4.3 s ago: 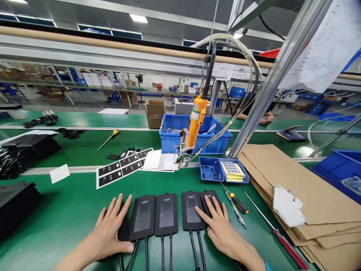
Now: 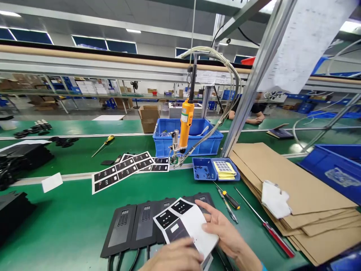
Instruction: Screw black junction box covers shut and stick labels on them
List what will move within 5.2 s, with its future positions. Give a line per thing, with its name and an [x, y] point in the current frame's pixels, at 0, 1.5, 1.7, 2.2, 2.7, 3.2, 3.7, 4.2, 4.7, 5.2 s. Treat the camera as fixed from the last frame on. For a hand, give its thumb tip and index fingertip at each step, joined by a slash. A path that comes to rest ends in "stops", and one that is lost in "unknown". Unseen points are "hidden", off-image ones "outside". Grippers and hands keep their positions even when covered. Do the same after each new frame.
folded label backing sheet: [186, 230] [215, 256] [215, 255] [215, 253] [216, 253] [205, 228] [184, 230] [180, 237] [185, 263] [184, 259]
black faceplate label: hidden hidden hidden hidden hidden hidden [195, 235] [190, 239] [188, 211] [188, 210]
black faceplate label: hidden hidden hidden hidden hidden hidden [175, 251] [170, 252] outside [180, 268]
right hand: [204, 223]/[196, 202] [216, 187]/[216, 191] [208, 190]/[209, 193] [207, 191]/[208, 194] [206, 195]/[207, 195] [206, 223]/[202, 219] [199, 270]/[194, 254] [205, 235]/[203, 237] [189, 195]/[191, 198] [189, 196]/[191, 199]

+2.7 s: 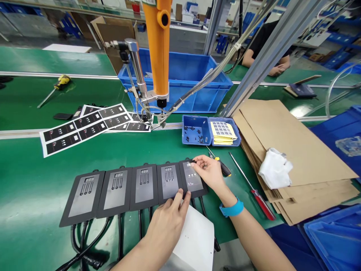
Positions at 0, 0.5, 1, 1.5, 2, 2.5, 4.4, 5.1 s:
folded label backing sheet: [192, 239] [180, 230] [153, 234] [150, 232] [160, 246] [161, 248] [135, 222] [136, 255]
black faceplate label: hidden hidden [169, 230] [158, 245] [167, 185] [168, 184] [159, 187] [159, 187]
black faceplate label: hidden hidden [142, 233] [137, 232] [151, 238] [154, 235] hidden [143, 187]
left hand: [167, 213]/[187, 194] [158, 203]/[157, 179] [143, 202]/[155, 201] [139, 207]/[145, 207] [146, 214]/[157, 199] [141, 221]/[157, 199] [102, 221]/[106, 215] [100, 240]/[129, 208]
right hand: [193, 164]/[193, 163] [185, 204]/[182, 195] [166, 266]/[162, 243] [180, 226]/[175, 231] [169, 165]/[172, 168] [169, 166]/[173, 169] outside [141, 170]/[146, 172]

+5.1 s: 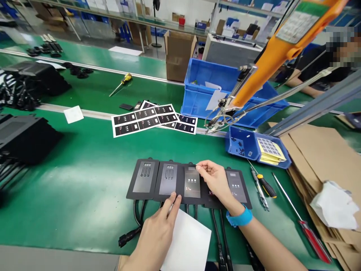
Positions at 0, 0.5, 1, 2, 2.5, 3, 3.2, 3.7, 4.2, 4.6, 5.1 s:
folded label backing sheet: [187, 242] [188, 244] [189, 245] [317, 91] hidden hidden hidden hidden hidden hidden hidden
long sheet of black labels: [144, 120] [144, 120] [144, 120] [144, 120] [141, 120] [127, 106] [166, 121] [182, 192] [172, 236] [157, 235] [162, 236]
black faceplate label: hidden hidden hidden hidden hidden hidden hidden [209, 211] [191, 242] [190, 216] [167, 180]
black faceplate label: hidden hidden hidden hidden hidden hidden hidden [162, 233] [152, 241] [142, 235] [147, 237]
left hand: [157, 218]/[177, 198] [156, 221]/[179, 199] [160, 219]/[183, 198] [145, 186]/[147, 161] [140, 130]/[142, 124] [137, 103]/[137, 102] [135, 123]/[133, 123] [171, 248]/[181, 220] [153, 234]/[158, 216] [147, 208]/[154, 210] [148, 211]/[154, 195]
right hand: [196, 166]/[196, 169] [196, 166]/[196, 169] [196, 166]/[196, 168] [319, 107]/[315, 109] [270, 134]/[267, 120] unknown

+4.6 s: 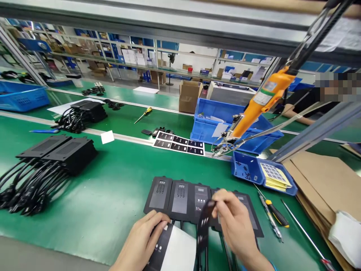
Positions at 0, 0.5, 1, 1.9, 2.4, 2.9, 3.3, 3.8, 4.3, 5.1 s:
long sheet of black labels: [172, 251] [171, 253] [169, 251] [167, 255] [151, 247] [145, 245] [146, 246] outside [138, 264] [130, 258]
black faceplate label: [204, 224] [180, 197] [180, 197] [181, 198] [175, 199] stops
black faceplate label: [160, 247] [159, 257] [158, 259] [157, 260] [148, 244] [145, 243] [146, 243] outside outside hidden
left hand: [164, 220]/[169, 225] [161, 228]/[167, 212] [161, 227]/[167, 212] [161, 225]/[171, 213] [144, 221]/[144, 207] [139, 221]/[139, 211] [140, 220]/[140, 214] [143, 248]/[141, 261] [143, 235]/[135, 254] [131, 219]/[131, 231]
right hand: [217, 202]/[213, 202] [184, 182]/[185, 184] [184, 182]/[186, 186] [186, 186]/[186, 185] [163, 229]/[163, 217] [164, 223]/[157, 219] [161, 221]/[157, 218] [156, 258]/[151, 249] [161, 247]/[153, 244] [181, 227]/[171, 232]

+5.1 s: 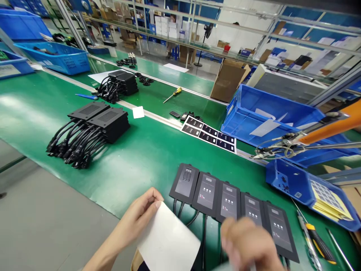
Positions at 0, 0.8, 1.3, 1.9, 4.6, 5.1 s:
long sheet of black labels: [168, 241] [154, 248] [153, 248] [152, 247] [205, 129] [205, 129]
white cloth glove: hidden hidden hidden hidden [323, 242] [231, 193]
left hand: [162, 198]/[160, 209] [163, 203]/[172, 195] [164, 203]/[173, 195] [155, 210]/[175, 193] [182, 176]/[178, 160] [176, 176]/[171, 158]
right hand: [237, 237]/[219, 235] [189, 165]/[185, 167] [190, 166]/[186, 167] [189, 165]/[185, 167] [254, 265]/[263, 214] [184, 218]/[191, 177]

